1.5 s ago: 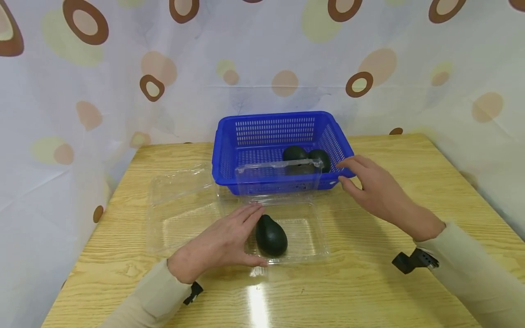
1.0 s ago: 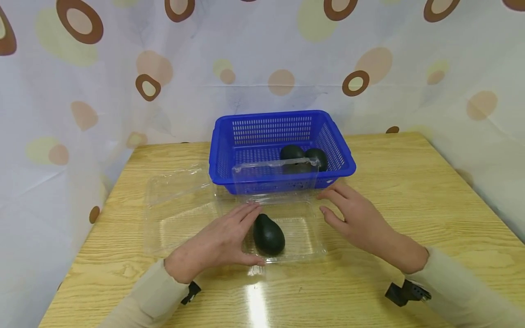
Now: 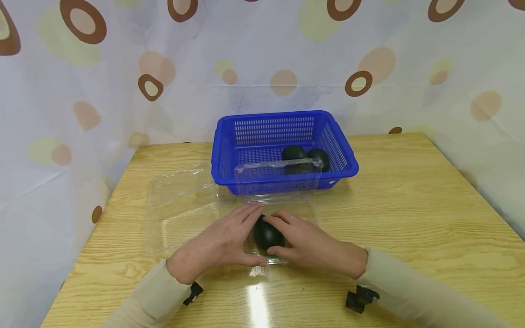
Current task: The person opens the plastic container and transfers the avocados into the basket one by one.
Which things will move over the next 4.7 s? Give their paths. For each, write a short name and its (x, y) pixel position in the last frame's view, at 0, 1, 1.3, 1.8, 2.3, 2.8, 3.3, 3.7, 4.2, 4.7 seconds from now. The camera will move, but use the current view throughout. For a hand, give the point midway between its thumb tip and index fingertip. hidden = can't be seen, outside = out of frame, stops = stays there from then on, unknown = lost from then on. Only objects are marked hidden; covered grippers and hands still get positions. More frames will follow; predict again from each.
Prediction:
dark green avocado: (267, 235) (266, 239) (267, 239) (278, 233) (298, 224) (328, 216) (348, 203) (357, 184) (350, 166) (337, 154)
right hand: (272, 231) (264, 233) (265, 233) (275, 228) (295, 220) (323, 210) (344, 196) (352, 179) (346, 161) (333, 151)

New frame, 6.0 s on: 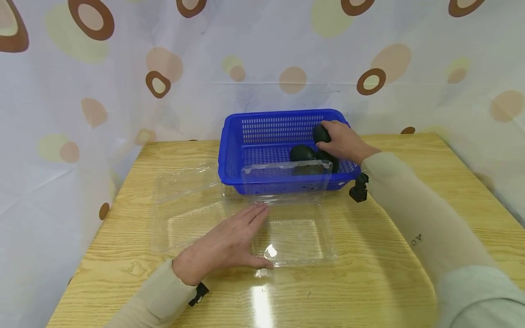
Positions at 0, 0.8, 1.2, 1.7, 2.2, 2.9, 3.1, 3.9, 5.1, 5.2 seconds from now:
dark green avocado: (322, 136) (312, 142) (312, 142) (319, 144) stops
clear plastic clamshell container: (290, 217) (290, 217) (290, 217) (290, 217) (290, 217) (290, 217) (290, 217) (291, 219) (316, 217) (319, 216)
right hand: (323, 134) (316, 142) (318, 143) (331, 139) (350, 150) (345, 195) (331, 211) (305, 231) (326, 229) (328, 228)

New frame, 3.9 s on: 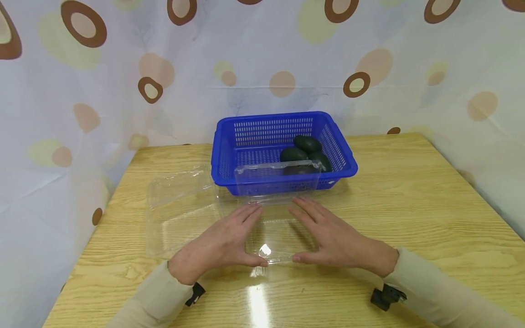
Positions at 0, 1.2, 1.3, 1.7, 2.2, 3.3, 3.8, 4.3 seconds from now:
clear plastic clamshell container: (281, 216) (305, 213) (308, 212) (317, 211) (336, 210) (385, 206) (395, 204) (398, 199)
left hand: (270, 231) (293, 229) (297, 228) (307, 227) (326, 227) (366, 226) (379, 225) (385, 217)
right hand: (296, 229) (316, 225) (318, 225) (325, 222) (343, 213) (384, 206) (397, 205) (408, 203)

